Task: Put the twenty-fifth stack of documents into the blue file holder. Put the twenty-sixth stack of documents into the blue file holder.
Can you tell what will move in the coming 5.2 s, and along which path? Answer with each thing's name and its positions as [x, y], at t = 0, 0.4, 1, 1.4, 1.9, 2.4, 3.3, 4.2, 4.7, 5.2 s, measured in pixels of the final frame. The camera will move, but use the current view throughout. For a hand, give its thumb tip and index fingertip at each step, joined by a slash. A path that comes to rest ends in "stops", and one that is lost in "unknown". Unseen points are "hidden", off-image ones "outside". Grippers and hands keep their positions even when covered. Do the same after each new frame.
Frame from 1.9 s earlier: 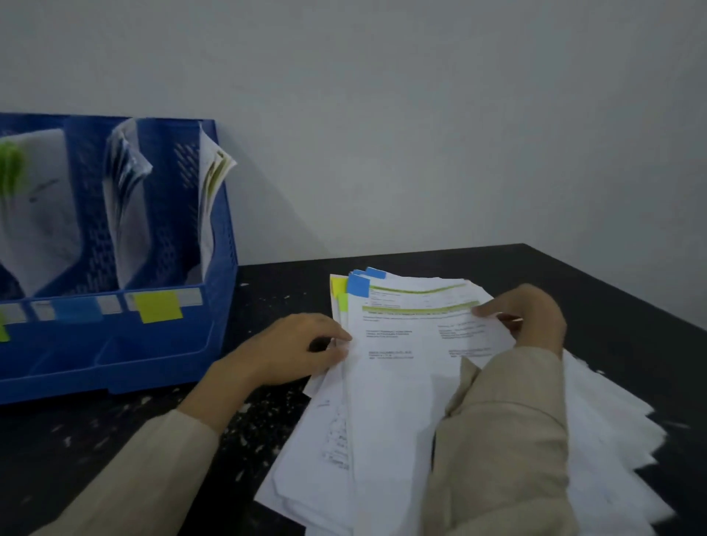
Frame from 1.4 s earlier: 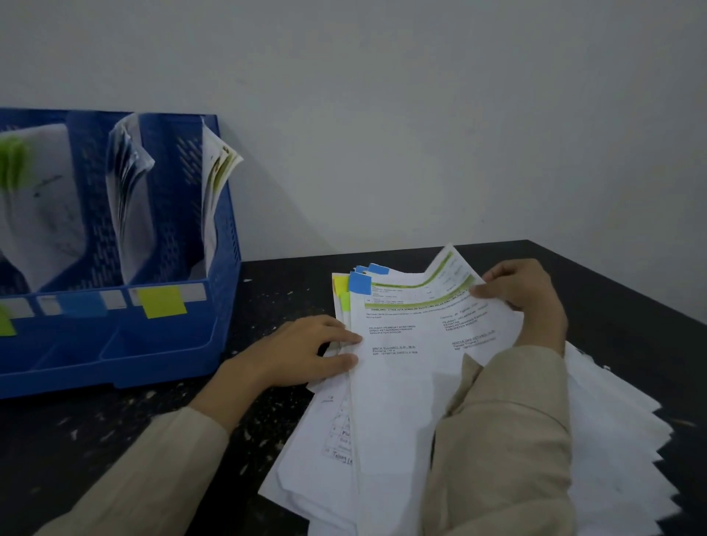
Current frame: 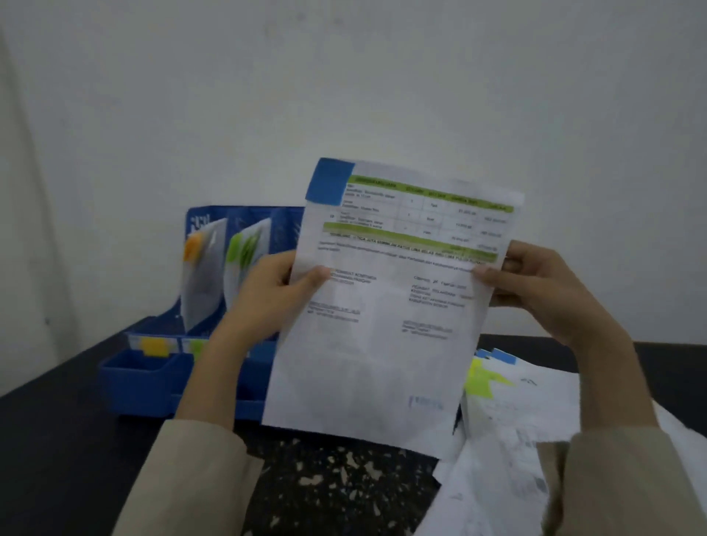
green-striped invoice with blue tab: [392, 309] [230, 312] [194, 300] [250, 216] [299, 229] [300, 268] [306, 269] [299, 272] [308, 278] [308, 278]
left hand: [327, 265]/[335, 260] [155, 247]/[148, 251] [109, 211]/[105, 215] [214, 117]/[204, 137] [281, 235]/[287, 234] [285, 322]/[287, 337] [309, 314]/[307, 312] [290, 305]/[287, 326] [421, 325]/[427, 317] [518, 491]/[523, 457]
right hand: [476, 269]/[465, 249] [302, 309]/[289, 281] [272, 306]/[302, 256] [286, 312]/[314, 260] [298, 309]/[312, 260] [305, 310]/[314, 262] [300, 313]/[300, 274] [304, 313]/[302, 273] [463, 345]/[447, 344] [654, 473]/outside

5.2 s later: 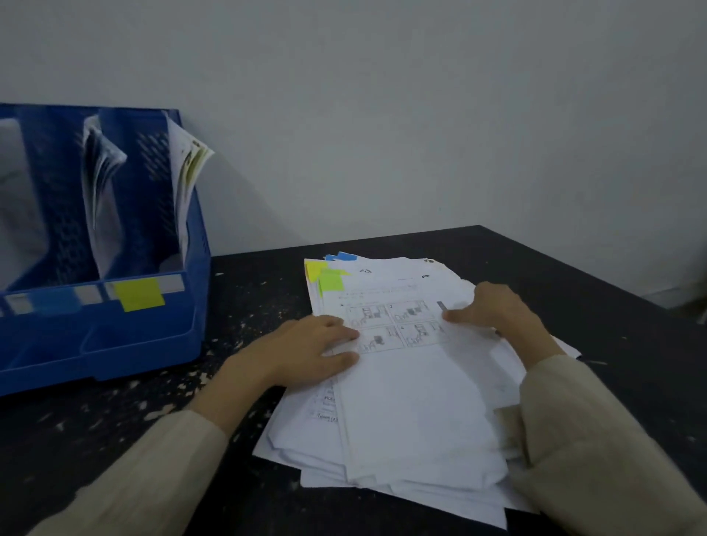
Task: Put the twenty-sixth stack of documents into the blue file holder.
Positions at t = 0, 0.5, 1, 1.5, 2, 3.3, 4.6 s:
four-picture worksheet with green tab: [411, 359] [413, 349] [424, 315] [296, 203] outside outside [3, 157]
left hand: [358, 352]/[363, 328] [365, 366]/[367, 328] [361, 328]/[353, 294] [223, 225]/[236, 193] outside outside outside
right hand: [444, 312]/[475, 303] [444, 287]/[462, 278] [469, 246]/[470, 247] [410, 164]/[414, 171] [129, 130]/[127, 124] outside/[3, 191] outside/[5, 181]

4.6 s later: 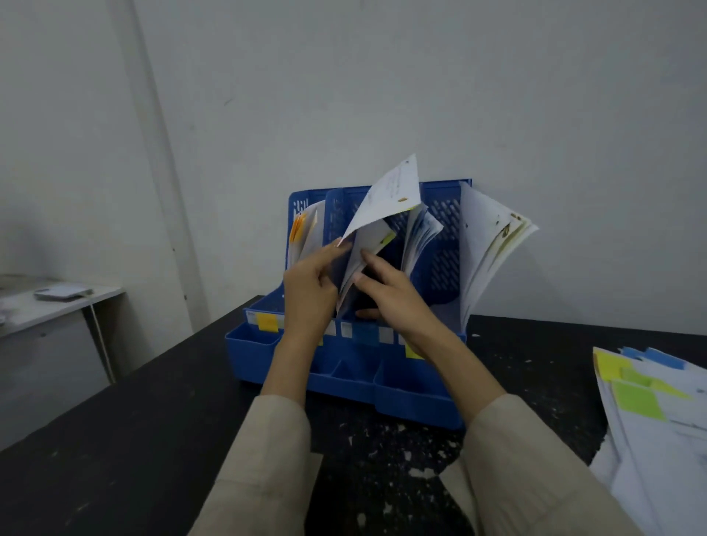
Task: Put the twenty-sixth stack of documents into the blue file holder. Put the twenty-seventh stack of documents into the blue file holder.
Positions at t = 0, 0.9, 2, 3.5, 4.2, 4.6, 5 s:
four-picture worksheet with green tab: [365, 227] [349, 249] [343, 269] [354, 230] [344, 263] [352, 257] [352, 257]
left hand: [324, 275]/[346, 244] [337, 337]/[330, 304] [336, 337]/[328, 304] [339, 336]/[327, 300] [354, 331]/[341, 315] [351, 328]/[331, 301] [519, 420]/[519, 383]
right hand: [355, 271]/[361, 242] [340, 219]/[356, 236] [349, 217]/[357, 234] [319, 292]/[320, 278] [321, 234]/[332, 197] [368, 254]/[374, 213] [630, 400]/[621, 377]

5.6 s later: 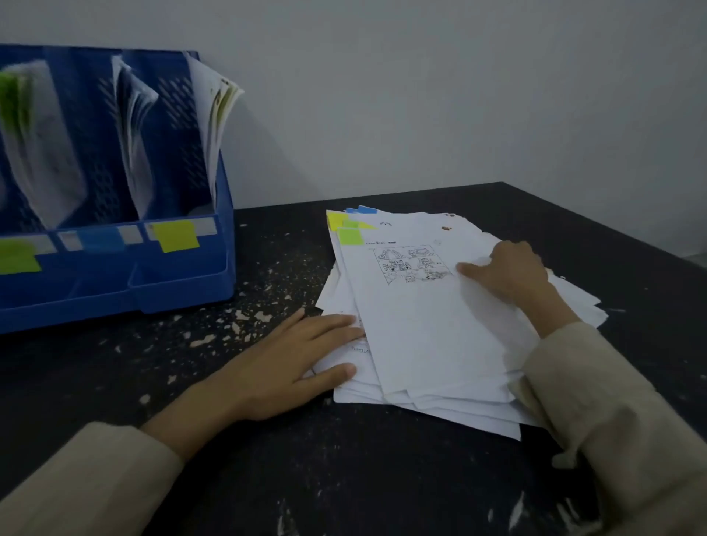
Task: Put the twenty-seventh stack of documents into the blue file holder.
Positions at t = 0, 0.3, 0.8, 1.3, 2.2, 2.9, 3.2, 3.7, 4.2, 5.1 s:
cartoon worksheet with green tab: [431, 304] [434, 299] [433, 274] [366, 216] outside outside outside outside outside outside
left hand: [353, 368]/[371, 328] [351, 368]/[369, 327] [349, 367]/[366, 329] [285, 224]/[290, 194] outside outside outside outside [11, 128]/outside [29, 180]/outside
right hand: [457, 265]/[492, 269] [479, 245]/[491, 238] [484, 222]/[488, 219] [443, 176]/[440, 179] [66, 104]/[51, 107] outside/[28, 113] outside/[33, 112] [1, 157]/[37, 111] [25, 168]/[36, 114] [73, 165]/[42, 109]

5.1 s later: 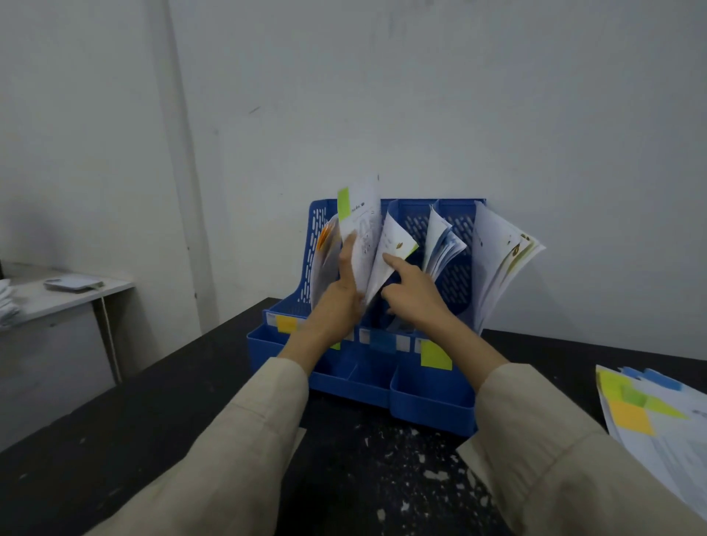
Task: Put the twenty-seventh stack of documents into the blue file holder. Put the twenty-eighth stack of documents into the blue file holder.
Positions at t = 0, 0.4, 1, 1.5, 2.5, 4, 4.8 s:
cartoon worksheet with green tab: [362, 243] [370, 251] [375, 263] [372, 257] [378, 246] stops
printed text sheet with orange tab: [676, 453] [676, 453] [676, 453] [676, 453] [676, 453] outside [499, 324]
left hand: [360, 289]/[345, 235] [358, 302]/[359, 303] [373, 299]/[378, 284] [379, 286]/[366, 287] [380, 293]/[373, 261] outside [400, 303]/[426, 283]
right hand: [391, 286]/[385, 246] [389, 288]/[384, 247] [387, 297]/[379, 265] [384, 300]/[380, 262] [446, 334]/[431, 298] outside [603, 310]/[592, 306]

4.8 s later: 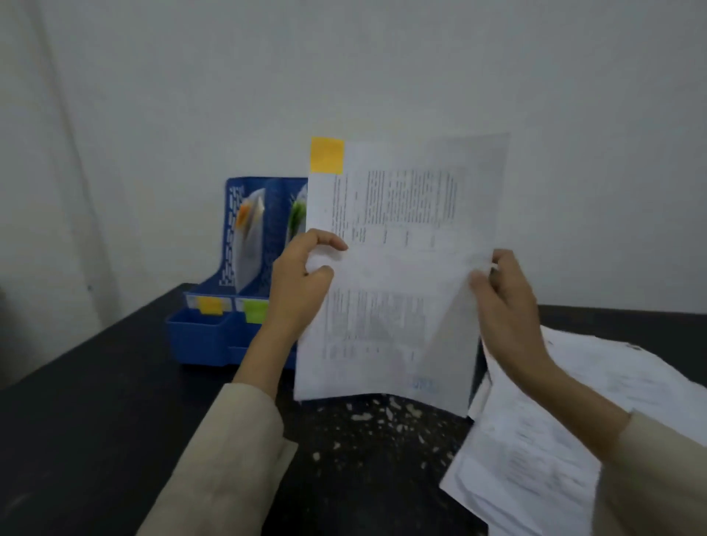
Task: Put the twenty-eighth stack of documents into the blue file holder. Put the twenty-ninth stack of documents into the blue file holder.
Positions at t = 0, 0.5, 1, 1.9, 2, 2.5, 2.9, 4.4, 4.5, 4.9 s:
printed text sheet with orange tab: [398, 274] [221, 251] [96, 181] [227, 225] [226, 224] [241, 238] [246, 238] hidden hidden [287, 254]
handwritten table sheet with yellow tab: [563, 448] [563, 448] [563, 448] [563, 448] [563, 448] [563, 448] [563, 448] [563, 448] [657, 503] [670, 459]
left hand: [321, 273]/[343, 252] [140, 247]/[173, 220] outside/[29, 116] [219, 271]/[197, 234] [220, 258]/[207, 235] [219, 292]/[227, 302] [235, 262]/[231, 282] [529, 470]/[522, 427] [522, 470]/[521, 427] [524, 471]/[514, 423]
right hand: [475, 265]/[469, 263] [289, 244]/[281, 240] [229, 216]/[232, 189] [266, 228]/[264, 220] [265, 227]/[263, 218] [263, 228]/[252, 203] [268, 241]/[246, 192] [649, 416]/outside [673, 416]/outside [698, 348]/[705, 350]

